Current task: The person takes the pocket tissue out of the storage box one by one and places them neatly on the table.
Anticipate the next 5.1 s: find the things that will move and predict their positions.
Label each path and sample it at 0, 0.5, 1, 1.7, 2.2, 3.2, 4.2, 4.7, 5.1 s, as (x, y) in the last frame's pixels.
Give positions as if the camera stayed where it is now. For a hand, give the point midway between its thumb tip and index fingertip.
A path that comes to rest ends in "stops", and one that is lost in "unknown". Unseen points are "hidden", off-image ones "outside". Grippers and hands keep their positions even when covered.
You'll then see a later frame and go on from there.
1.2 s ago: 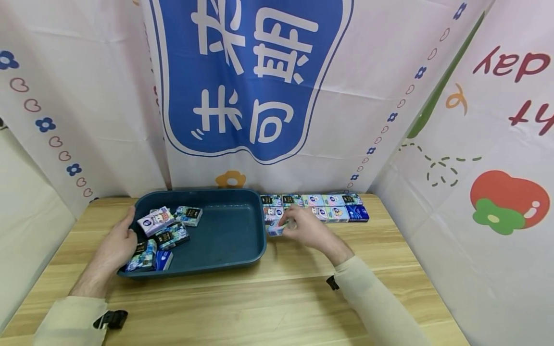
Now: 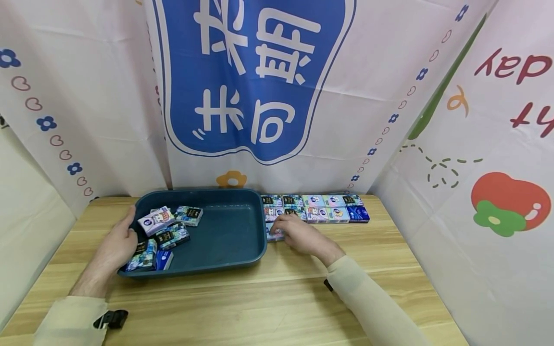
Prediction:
royal blue tissue pack: (164, 259) (164, 259) (164, 259) (164, 259) (164, 259) (159, 260) (164, 259) (186, 248) (204, 236)
right hand: (271, 234) (264, 223) (240, 220) (197, 237) (172, 252) (154, 255) (165, 251) (184, 238) (203, 226)

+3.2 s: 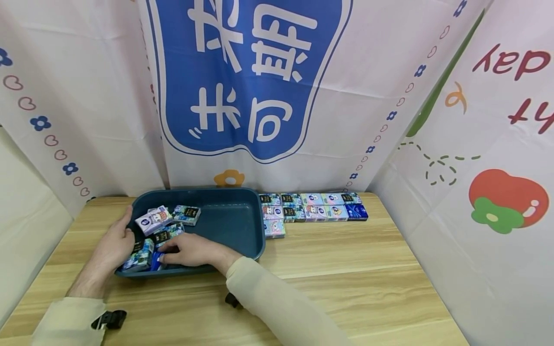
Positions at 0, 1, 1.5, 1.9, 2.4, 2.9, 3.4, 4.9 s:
royal blue tissue pack: (157, 260) (161, 259) (183, 248) (201, 236) (226, 224) (251, 217) (273, 216) (296, 227)
right hand: (152, 255) (163, 251) (181, 238) (200, 226) (226, 215) (251, 209) (273, 208) (295, 219)

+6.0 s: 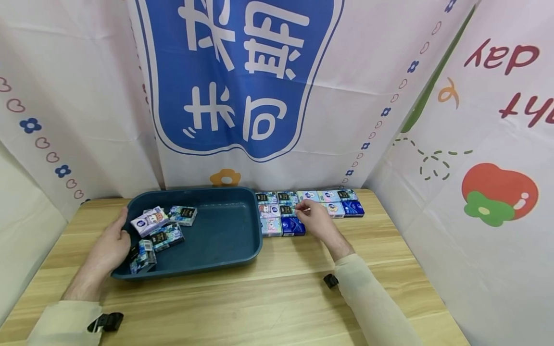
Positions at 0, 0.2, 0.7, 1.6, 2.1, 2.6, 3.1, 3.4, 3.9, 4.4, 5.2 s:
black and teal floral tissue pack: (167, 236) (167, 236) (167, 236) (167, 236) (167, 236) (167, 236) (162, 237) (157, 242) (157, 246) (157, 250) (176, 249)
right hand: (287, 211) (277, 209) (250, 207) (199, 222) (184, 226) (169, 232) (160, 233) (158, 234) (154, 241) (154, 249) (172, 246)

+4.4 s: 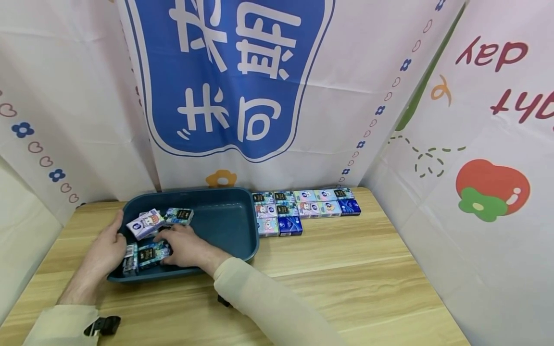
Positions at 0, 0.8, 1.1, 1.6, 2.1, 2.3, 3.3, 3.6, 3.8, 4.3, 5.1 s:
black and teal floral tissue pack: (153, 253) (172, 251) (183, 246) (202, 232) (223, 219) (230, 215) (280, 208) (292, 209) (301, 211) (313, 218) (312, 224)
right hand: (150, 252) (168, 248) (179, 242) (197, 229) (217, 217) (224, 214) (274, 207) (287, 209) (295, 210) (307, 216) (309, 222)

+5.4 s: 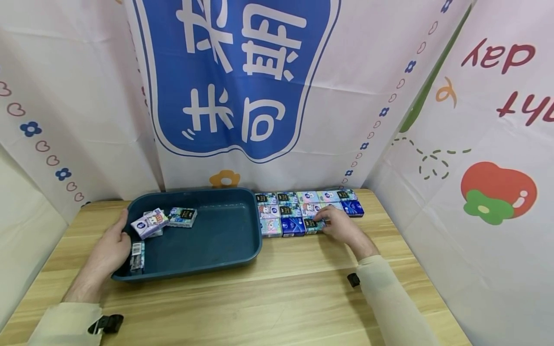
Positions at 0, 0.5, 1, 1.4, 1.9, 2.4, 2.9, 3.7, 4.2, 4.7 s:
black and teal floral tissue pack: (182, 217) (182, 217) (182, 217) (182, 217) (182, 217) (182, 217) (181, 216) (180, 219) (182, 228) (183, 231)
right hand: (311, 224) (301, 215) (275, 208) (250, 206) (220, 211) (192, 217) (177, 222) (172, 232) (178, 233) (181, 237)

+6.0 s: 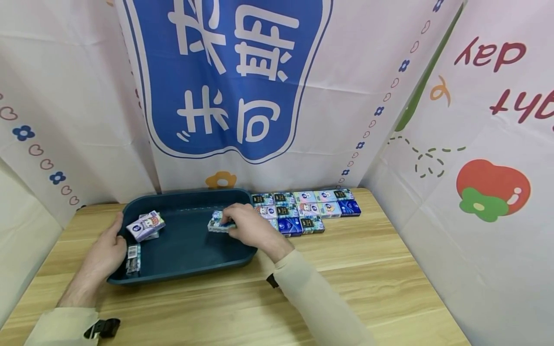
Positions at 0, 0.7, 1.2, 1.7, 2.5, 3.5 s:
black and teal floral tissue pack: (221, 222) (257, 206) (285, 204) (306, 205) (331, 212) (334, 223)
right hand: (218, 227) (254, 213) (279, 211) (300, 210) (327, 217) (331, 228)

